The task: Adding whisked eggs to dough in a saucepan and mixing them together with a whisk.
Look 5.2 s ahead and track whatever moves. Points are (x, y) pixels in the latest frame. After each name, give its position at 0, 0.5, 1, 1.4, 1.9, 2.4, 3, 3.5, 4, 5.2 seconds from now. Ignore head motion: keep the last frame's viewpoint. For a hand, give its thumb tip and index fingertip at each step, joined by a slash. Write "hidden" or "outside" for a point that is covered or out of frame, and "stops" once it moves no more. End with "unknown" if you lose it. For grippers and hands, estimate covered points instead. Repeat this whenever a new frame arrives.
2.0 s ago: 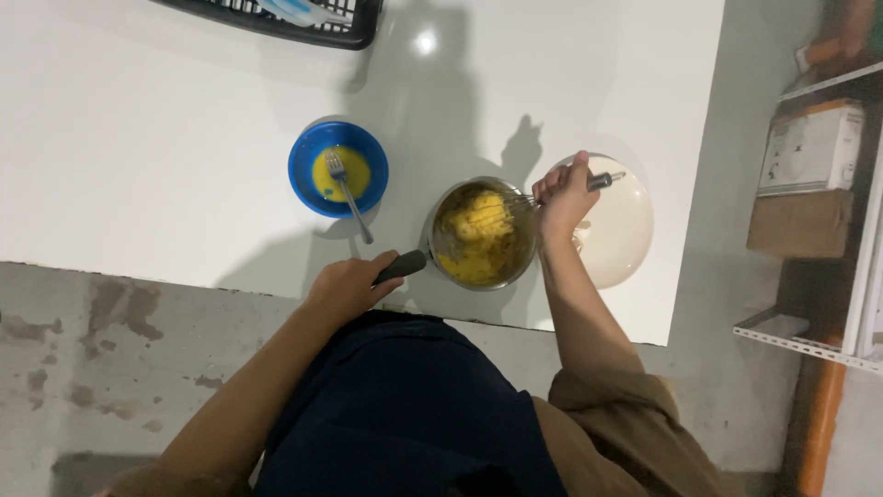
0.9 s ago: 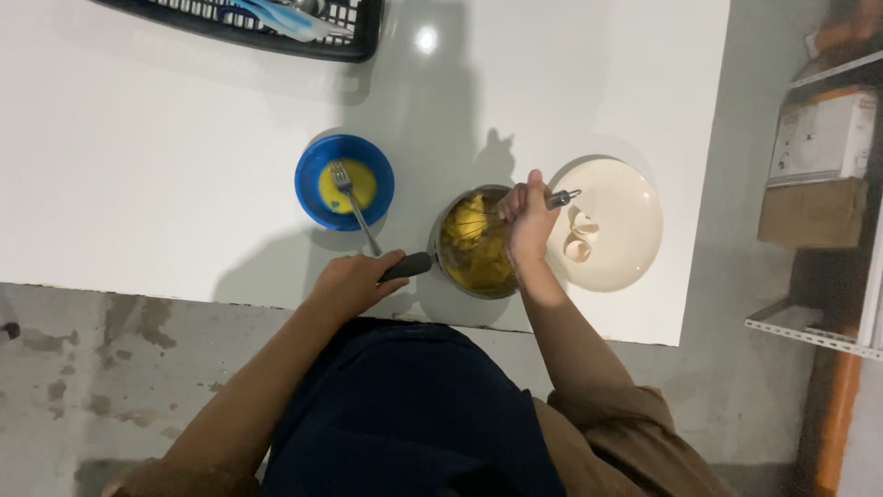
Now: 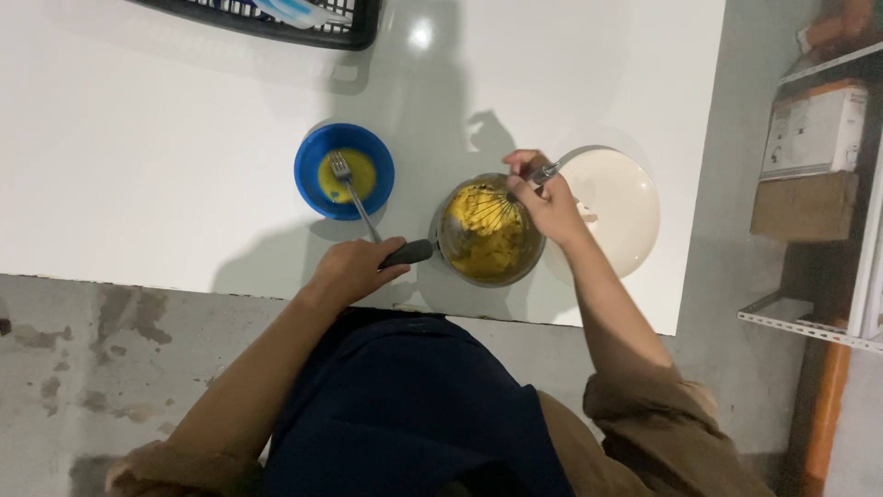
metal wire whisk: (513, 196) (484, 213) (527, 209) (523, 230) (530, 225) (530, 215) (499, 213) (508, 214) (501, 219) (466, 261)
small blue bowl: (344, 171) (344, 171) (344, 171) (344, 171) (344, 171) (344, 171) (344, 171) (349, 170) (344, 146) (504, 179)
metal fork: (356, 199) (356, 199) (356, 199) (356, 199) (356, 199) (356, 199) (356, 199) (356, 199) (356, 199) (539, 195)
left hand: (406, 268)/(401, 245) (406, 262)/(403, 239) (409, 259)/(405, 234) (410, 258)/(406, 235) (406, 251)/(405, 226) (386, 262)/(385, 242) (289, 172)/(272, 160) (316, 187)/(313, 163) (310, 170)/(313, 136) (454, 188)/(478, 135)
right hand: (516, 172)/(517, 166) (461, 201)/(492, 206) (520, 161)/(526, 189) (546, 183)/(537, 202) (580, 207)/(567, 222) (600, 195)/(576, 239) (535, 184)/(521, 201) (538, 185)/(519, 207) (527, 206)/(516, 218) (555, 239)/(552, 232)

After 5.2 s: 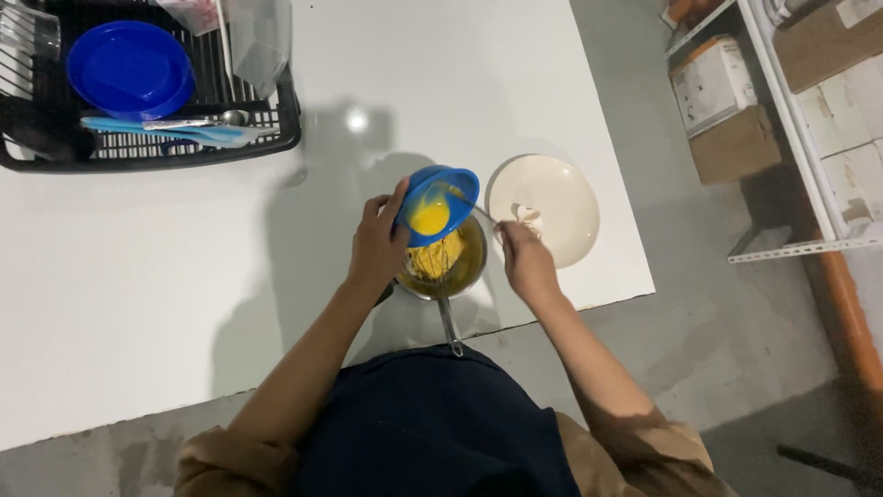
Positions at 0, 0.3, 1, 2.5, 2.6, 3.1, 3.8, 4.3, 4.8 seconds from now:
metal wire whisk: (440, 287) (440, 287) (440, 287) (440, 287) (440, 287) (440, 287) (436, 292) (472, 280) (472, 261)
small blue bowl: (437, 204) (454, 207) (476, 230) (469, 224) (451, 223) (407, 213) (304, 219) (297, 211) (297, 211)
metal fork: (479, 210) (490, 217) (501, 229) (491, 250) (490, 252) (452, 236) (317, 231) stops
left hand: (401, 227)/(403, 178) (414, 238)/(429, 192) (430, 249)/(455, 216) (426, 242)/(448, 209) (411, 239)/(424, 200) (386, 237)/(367, 215) (293, 247)/(273, 231) (355, 292)/(349, 280) (388, 309)/(386, 281)
right hand: (502, 239)/(498, 234) (516, 237)/(511, 229) (521, 255)/(518, 244) (526, 287)/(525, 281) (526, 288)/(525, 282) (488, 272)/(481, 260) (424, 308)/(443, 295) (483, 306)/(483, 284) (471, 270)/(478, 264)

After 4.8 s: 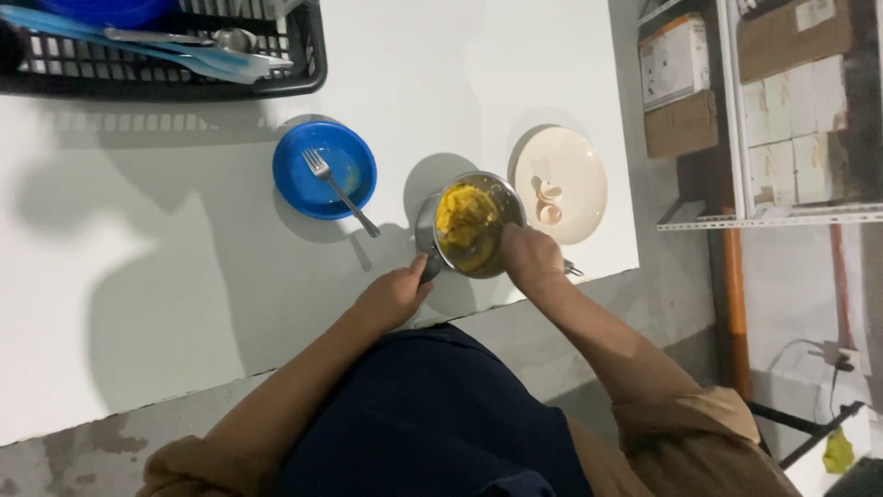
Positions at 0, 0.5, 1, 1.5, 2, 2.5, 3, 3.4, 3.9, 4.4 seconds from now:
metal wire whisk: (504, 236) (506, 237) (506, 228) (492, 232) (485, 260) (498, 272) (513, 258) (525, 238) (534, 232) (554, 228)
left hand: (432, 287)/(424, 256) (435, 283)/(424, 271) (435, 285)/(430, 261) (437, 287)/(429, 266) (439, 288)/(430, 268) (440, 287)/(430, 265) (440, 288)/(428, 270) (438, 286)/(426, 266) (442, 269)/(431, 249) (491, 244)/(493, 232)
right hand: (512, 248)/(516, 242) (519, 243)/(518, 232) (513, 244)/(509, 222) (499, 255)/(497, 237) (501, 263)/(486, 241) (497, 273)/(494, 269) (528, 269)/(511, 255) (561, 242)/(565, 231) (534, 210)/(536, 226) (562, 219)/(561, 223)

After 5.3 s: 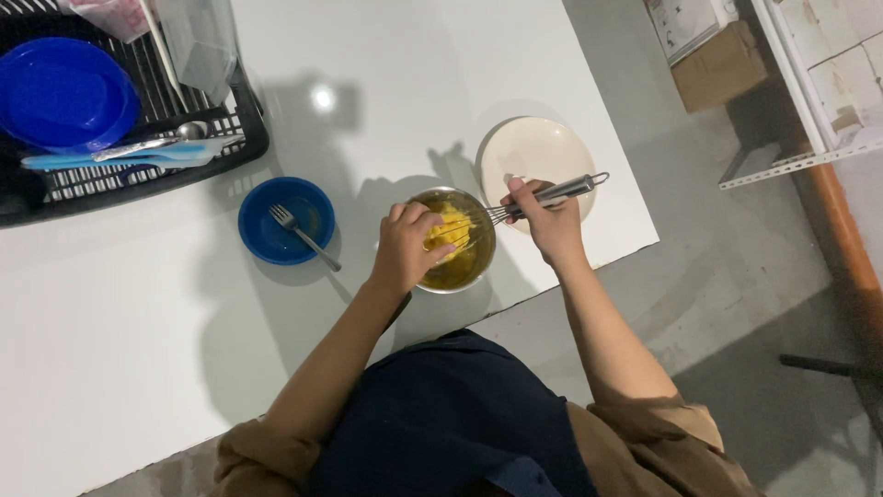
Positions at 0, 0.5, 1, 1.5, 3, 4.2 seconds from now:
metal wire whisk: (505, 213) (503, 209) (514, 206) (515, 206) (510, 204) (485, 238)
left hand: (453, 250)/(441, 222) (422, 239)/(420, 217) (420, 237)/(424, 220) (423, 236)/(429, 219) (452, 248)/(422, 234) (403, 319)/(398, 285)
right hand: (513, 180)/(509, 201) (517, 180)/(513, 197) (552, 171)/(543, 186) (556, 172)/(547, 186) (534, 166)/(525, 185) (501, 210)/(494, 233)

